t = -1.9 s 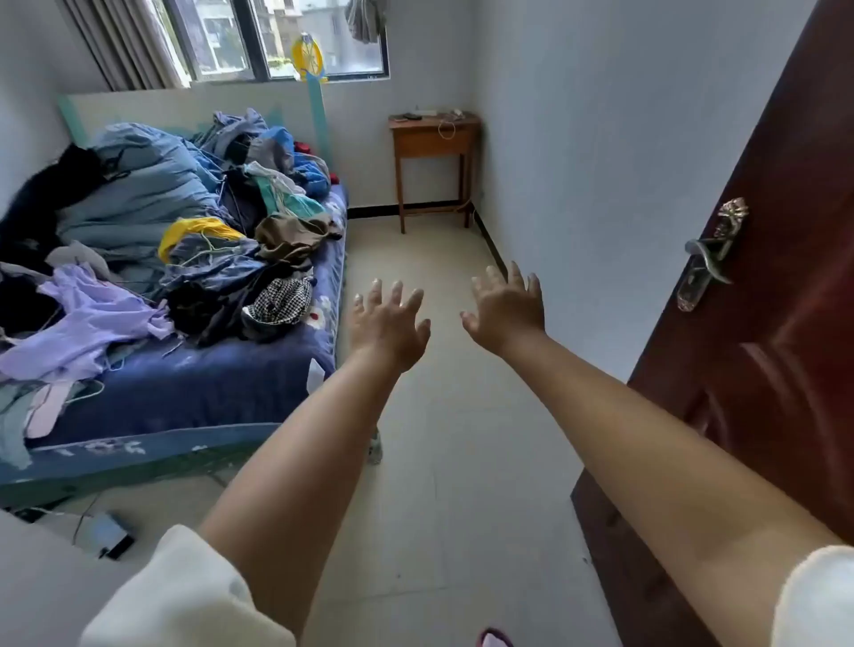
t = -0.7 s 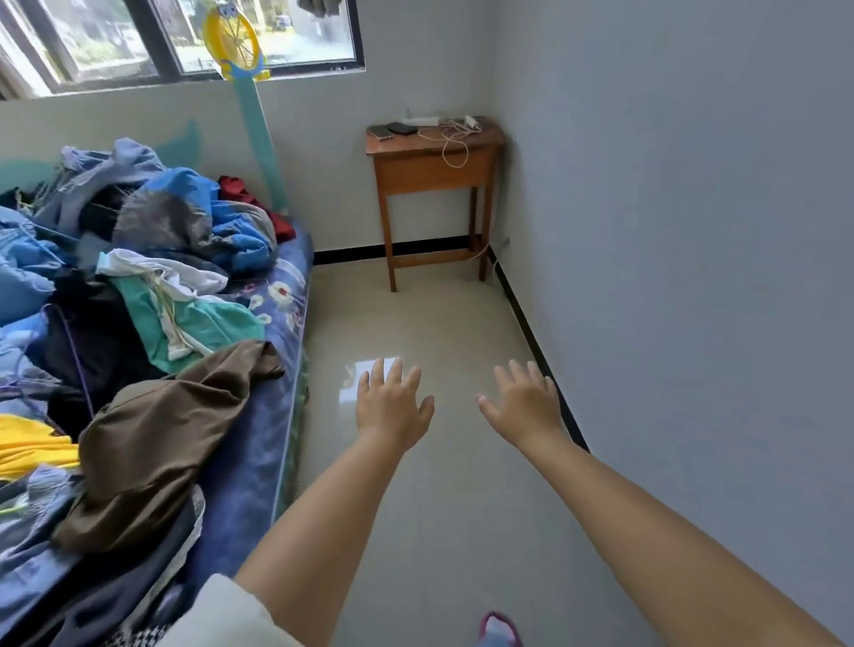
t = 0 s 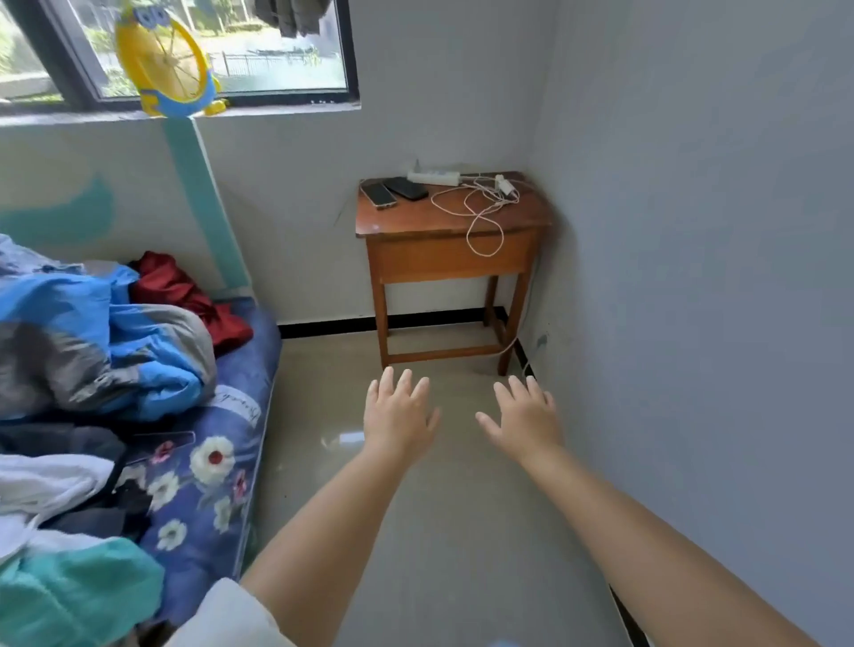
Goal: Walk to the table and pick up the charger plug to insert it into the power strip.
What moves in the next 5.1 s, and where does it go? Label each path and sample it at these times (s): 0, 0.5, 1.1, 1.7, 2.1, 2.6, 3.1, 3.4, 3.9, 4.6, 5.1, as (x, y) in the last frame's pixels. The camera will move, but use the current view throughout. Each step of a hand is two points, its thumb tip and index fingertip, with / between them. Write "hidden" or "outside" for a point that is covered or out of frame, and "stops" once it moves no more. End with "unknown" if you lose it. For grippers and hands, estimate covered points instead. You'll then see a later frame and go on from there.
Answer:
white charger plug: (506, 188) (506, 188) (506, 188) (507, 185) (508, 188) (455, 151) (431, 162) stops
white charging cable: hidden (481, 185) (481, 185) (481, 185) (481, 185) (480, 190) (471, 191) (475, 169) stops
left hand: (435, 403)/(423, 371) (422, 228)/(413, 218) (408, 183)/(404, 179) (443, 189)/(441, 184) (444, 194)/(443, 189) (420, 183)/(417, 178) (404, 188)/(398, 182) stops
right hand: (480, 412)/(497, 381) (456, 220)/(466, 209) (450, 186)/(461, 181) (501, 183)/(508, 178) (507, 188)/(512, 183) (463, 149)/(461, 144) (436, 153)/(434, 157) (426, 154)/(428, 156) (428, 162)/(427, 160) stops

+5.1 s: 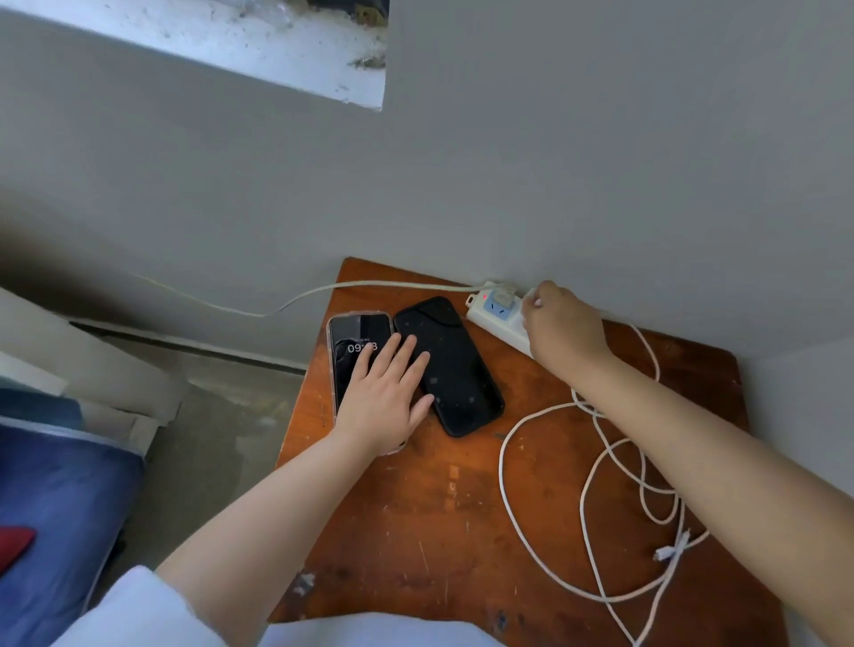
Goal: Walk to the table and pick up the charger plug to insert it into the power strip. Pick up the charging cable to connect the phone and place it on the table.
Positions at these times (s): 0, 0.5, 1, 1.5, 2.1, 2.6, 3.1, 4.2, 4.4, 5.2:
white charger plug: (694, 441) (694, 441) (694, 441) (694, 441) (694, 441) (694, 441) (694, 441) (698, 445) (692, 496) (673, 495)
white charging cable: (651, 356) (644, 345) (626, 410) (647, 400) (647, 400) (647, 400) (775, 450) (691, 424) (717, 447) (584, 434)
left hand: (432, 387)/(425, 342) (433, 386)/(424, 341) (433, 385)/(426, 339) (441, 394)/(440, 350) (505, 425)/(501, 374) (585, 463)/(613, 438) (602, 379)/(606, 368) (627, 435)/(644, 396) (615, 435)/(647, 410) (464, 422)/(492, 398)
right hand: (536, 321)/(530, 292) (535, 323)/(537, 297) (536, 312)/(541, 304) (572, 438)/(574, 403) (673, 447)/(700, 414) (705, 516)/(729, 500) outside/(838, 465) (696, 448)/(724, 454) (694, 494)/(720, 491) (602, 441)/(602, 435)

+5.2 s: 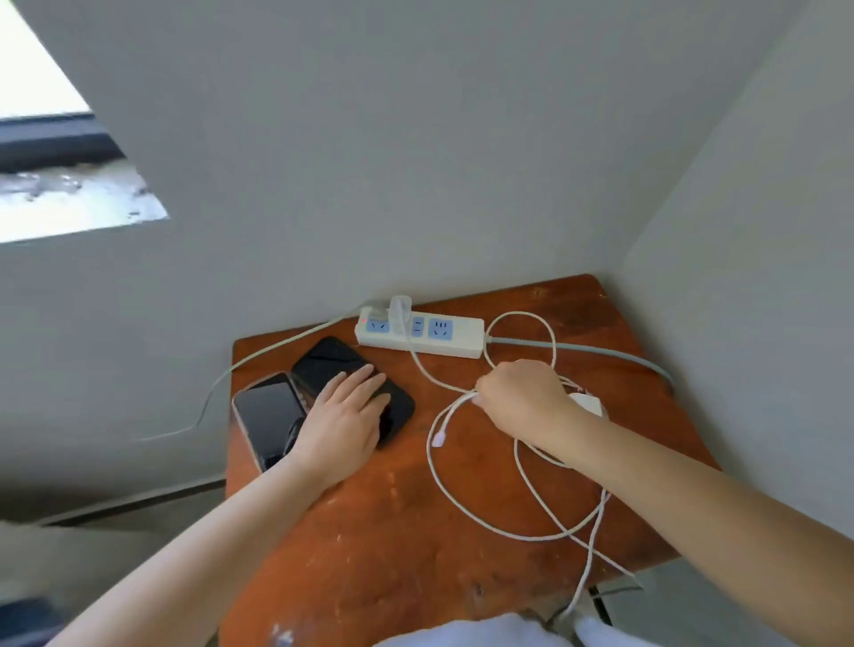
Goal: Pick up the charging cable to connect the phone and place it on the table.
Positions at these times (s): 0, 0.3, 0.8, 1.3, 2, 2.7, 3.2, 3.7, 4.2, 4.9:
white charging cable: (467, 395) (429, 420) (436, 411) (418, 419) (406, 416) (399, 417) (393, 429) (389, 431) (393, 436) (411, 482)
smartphone in clear case: (272, 423) (272, 423) (283, 441) (275, 452) (289, 457) (290, 471) (299, 475) (304, 477) (307, 479) (299, 480)
left hand: (369, 434)/(385, 403) (291, 485)/(286, 436) (267, 498)/(302, 428) (283, 502)/(323, 424) (303, 500)/(297, 404) (294, 529)/(285, 429) (304, 533)/(294, 434) (298, 550)/(299, 452) (299, 551)/(305, 456) (267, 530)/(344, 493)
right hand: (479, 392)/(483, 388) (381, 464)/(397, 455) (367, 422)/(385, 412) (371, 460)/(372, 442) (332, 447)/(328, 427) (335, 507)/(324, 491) (337, 496)/(330, 477) (349, 519)/(346, 510) (355, 525)/(350, 506) (381, 494)/(385, 454)

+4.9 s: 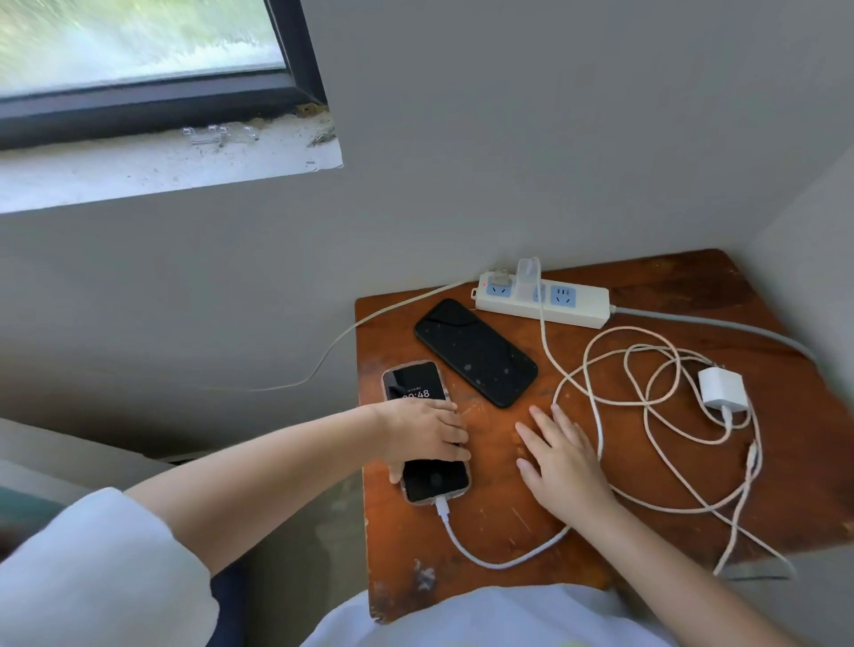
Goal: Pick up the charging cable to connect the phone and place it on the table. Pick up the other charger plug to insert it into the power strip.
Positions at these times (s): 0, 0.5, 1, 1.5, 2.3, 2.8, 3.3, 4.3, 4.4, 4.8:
white charger plug: (722, 390) (722, 390) (722, 390) (722, 390) (722, 390) (722, 390) (722, 390) (717, 382) (715, 378) (680, 349)
smartphone in clear case: (424, 432) (415, 418) (414, 433) stops
black smartphone: (475, 352) (475, 352) (475, 352) (475, 352) (475, 352) (470, 352) (477, 364) (493, 384) stops
left hand: (405, 472)/(475, 446) (463, 485)/(464, 435) (458, 516)/(462, 479) (411, 496)/(376, 451) (418, 498)/(371, 455) (418, 497)/(371, 454) (417, 498)/(370, 455) (553, 474)/(524, 423) (554, 476)/(525, 425) (547, 464)/(518, 417)
right hand: (513, 450)/(512, 413) (499, 452)/(508, 408) (498, 455)/(506, 413) (499, 458)/(507, 416) (493, 453)/(504, 411) (490, 405)/(497, 380) (471, 413)/(503, 369) (692, 392)/(739, 383) (697, 388)/(743, 381) (681, 370)/(690, 335)

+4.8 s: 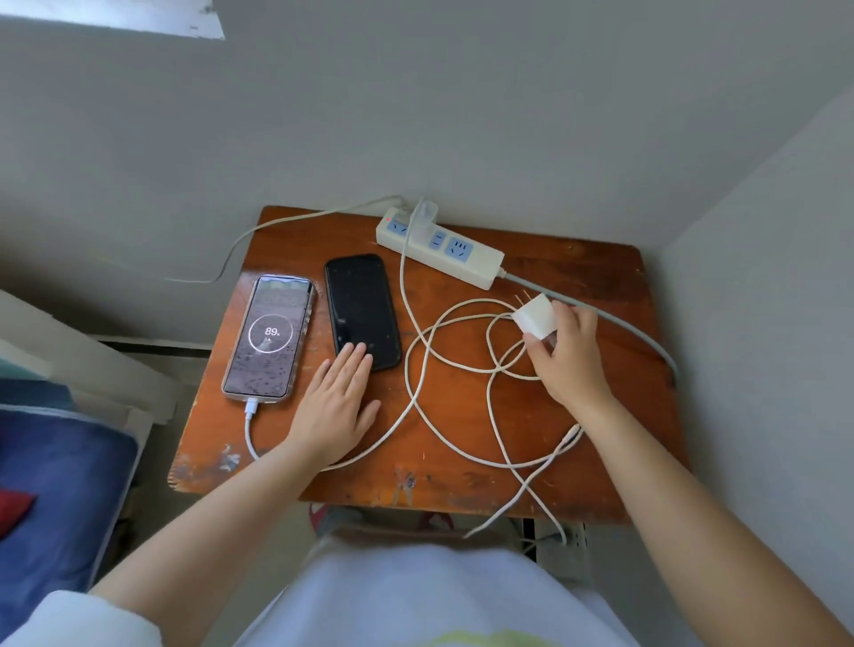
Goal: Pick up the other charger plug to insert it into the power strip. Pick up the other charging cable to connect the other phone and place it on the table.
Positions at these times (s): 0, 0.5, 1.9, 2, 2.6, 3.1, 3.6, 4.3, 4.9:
white charger plug: (535, 317) (477, 235) (459, 229) (455, 231) (453, 232) (455, 234) (464, 233) stops
left hand: (381, 393)/(369, 345) (365, 370)/(330, 325) (363, 366)/(328, 323) (363, 367)/(329, 324) (365, 368)/(329, 323) (363, 366)/(328, 322) (363, 369)/(331, 324) (360, 371)/(332, 327) (400, 404)/(397, 357)
right hand: (527, 336)/(549, 306) (496, 245)/(474, 211) (464, 223)/(462, 207) (459, 219)/(458, 213) (460, 243)/(455, 216) (463, 235)/(459, 219) (501, 293)/(507, 257) (549, 385)/(544, 352) (511, 464)/(529, 450)

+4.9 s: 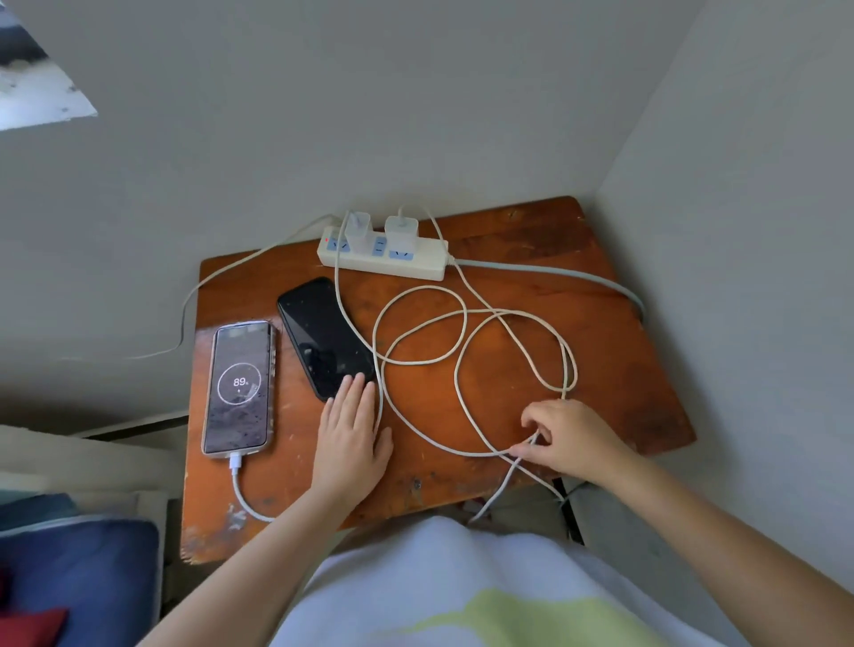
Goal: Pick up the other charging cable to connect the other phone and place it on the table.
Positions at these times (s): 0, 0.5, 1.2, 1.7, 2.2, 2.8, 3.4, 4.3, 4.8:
white charging cable: (507, 455) (512, 446) (464, 446) (456, 447) (467, 489) (476, 498) (481, 491) (359, 525) (359, 525)
black smartphone: (326, 337) (326, 337) (324, 331) (326, 341) (341, 373) (349, 384) (362, 385) (330, 375) (322, 371)
left hand: (385, 417)/(370, 372) (397, 428)/(390, 384) (331, 379)/(378, 342) (327, 382)/(385, 333) (340, 419)/(375, 335) (360, 428)/(388, 340) (376, 427)/(401, 336) (330, 406)/(392, 377) (320, 410)/(375, 403)
right hand: (505, 443)/(520, 423) (505, 440)/(509, 432) (422, 369)/(427, 369) (404, 379)/(405, 377) (410, 405)/(410, 407) (423, 414)/(423, 412) (436, 417)/(434, 414) (445, 402)/(448, 389) (440, 402)/(445, 363)

